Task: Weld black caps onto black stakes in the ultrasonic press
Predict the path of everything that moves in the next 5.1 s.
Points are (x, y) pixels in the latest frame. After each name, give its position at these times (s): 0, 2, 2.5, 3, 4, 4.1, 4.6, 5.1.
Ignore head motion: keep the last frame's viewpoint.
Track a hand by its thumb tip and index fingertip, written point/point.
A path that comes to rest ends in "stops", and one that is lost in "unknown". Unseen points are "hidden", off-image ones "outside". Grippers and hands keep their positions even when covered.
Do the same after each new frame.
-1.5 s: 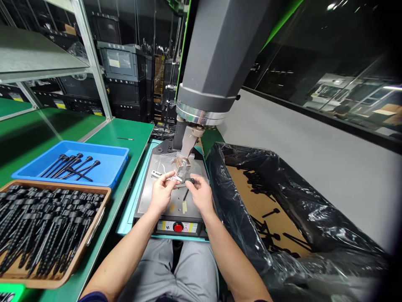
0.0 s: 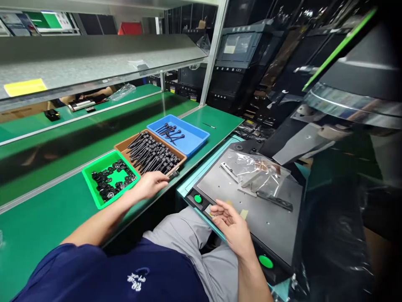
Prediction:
black plastic stake: hidden hidden hidden outside (251, 215) (251, 213) (248, 207) (246, 216)
small round black cap: hidden hidden hidden (175, 156) (254, 199) (254, 198) (253, 195) (257, 202)
left hand: (168, 183)/(170, 182) (122, 178)/(120, 173) (124, 178)/(120, 178) (176, 160)/(176, 156) (250, 198)/(252, 194) (249, 197)/(251, 194) (250, 204)/(254, 197) (236, 180)/(233, 176)

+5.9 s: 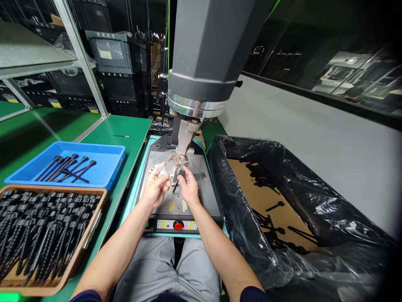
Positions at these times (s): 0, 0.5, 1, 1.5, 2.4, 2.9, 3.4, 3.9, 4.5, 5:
black plastic stake: (178, 180) (183, 170) (178, 166) (178, 164) (179, 166) (179, 166) (179, 166) (179, 166) (179, 166) hidden
small round black cap: (182, 172) (187, 164) (182, 156) (182, 156) (181, 157) (181, 157) (181, 157) (181, 157) (181, 157) hidden
left hand: (169, 174)/(165, 163) (171, 175)/(167, 163) (170, 172)/(166, 161) (170, 174)/(165, 163) (172, 179)/(166, 167) (175, 180)/(167, 166) (172, 183)/(166, 172) (143, 212)/(132, 199) (142, 221)/(137, 205) (141, 220)/(137, 205)
right hand: (178, 176)/(181, 168) (184, 167)/(187, 160) (180, 158)/(180, 153) (181, 158)/(181, 154) (186, 188)/(184, 180) (190, 175)/(190, 176) (189, 176)/(187, 179) (214, 214)/(218, 206) (212, 226)/(222, 212) (210, 226)/(223, 213)

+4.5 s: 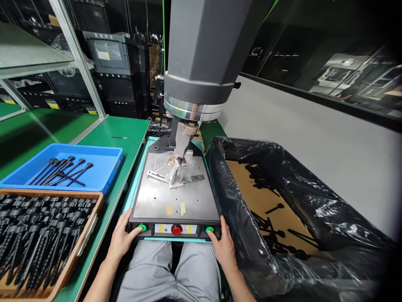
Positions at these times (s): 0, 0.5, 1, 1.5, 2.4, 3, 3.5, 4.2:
black plastic stake: (177, 169) hidden hidden hidden (181, 164) (187, 209) (188, 213) (149, 240)
small round black cap: (180, 159) hidden hidden hidden (180, 159) (189, 199) (194, 210) (152, 232)
left hand: (140, 225)/(135, 208) (138, 224)/(134, 209) (158, 200)/(157, 191) (173, 182)/(170, 178) (172, 178)/(169, 174) (172, 188)/(169, 182) (179, 223)/(178, 212) (148, 256)/(150, 257)
right hand: (211, 229)/(221, 215) (209, 230)/(223, 216) (211, 228)/(221, 214) (196, 218)/(194, 212) (179, 161)/(180, 157) (187, 202)/(189, 193) (186, 212)/(191, 202) (158, 246)/(158, 219)

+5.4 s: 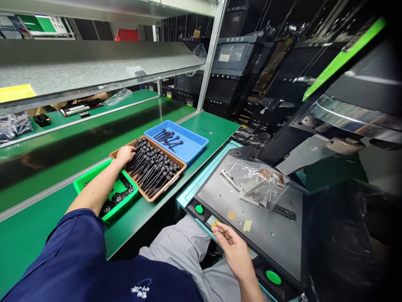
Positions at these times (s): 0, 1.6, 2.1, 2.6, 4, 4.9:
black plastic stake: hidden hidden hidden outside (251, 236) (252, 243)
small round black cap: hidden hidden hidden hidden (247, 225) (257, 223)
left hand: (134, 153)/(136, 150) (126, 180)/(125, 183) unknown

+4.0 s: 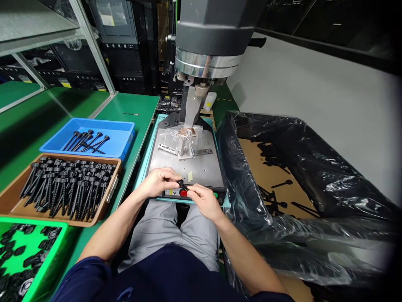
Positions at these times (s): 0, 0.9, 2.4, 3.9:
black plastic stake: (187, 188) (193, 191) (187, 137) (186, 139)
small round black cap: (181, 183) (191, 174) (190, 130) (189, 130)
left hand: (181, 186)/(183, 181) (172, 151)/(169, 147) (175, 141)/(169, 131) (171, 151)/(166, 140)
right hand: (189, 191)/(184, 191) (193, 173)/(191, 173) (188, 131)/(188, 127) (196, 150)/(194, 151)

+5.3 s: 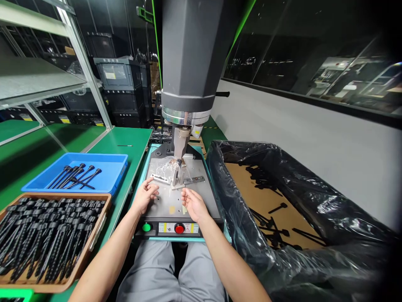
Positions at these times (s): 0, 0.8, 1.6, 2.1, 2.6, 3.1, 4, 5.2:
black plastic stake: (177, 170) (177, 170) hidden hidden hidden (177, 169) (182, 183) (179, 221)
small round black cap: (178, 162) (178, 162) (178, 162) (178, 162) (178, 162) (178, 162) (186, 180) (182, 217)
left hand: (159, 186)/(154, 178) (146, 223)/(138, 207) (143, 222)/(138, 209) (161, 183)/(158, 179) (169, 185)/(166, 179) (168, 179)/(167, 170) (172, 185)/(172, 176) (182, 230)/(179, 227)
right hand: (186, 189)/(185, 190) (213, 228)/(223, 216) (212, 230)/(224, 217) (213, 231)/(223, 217) unknown

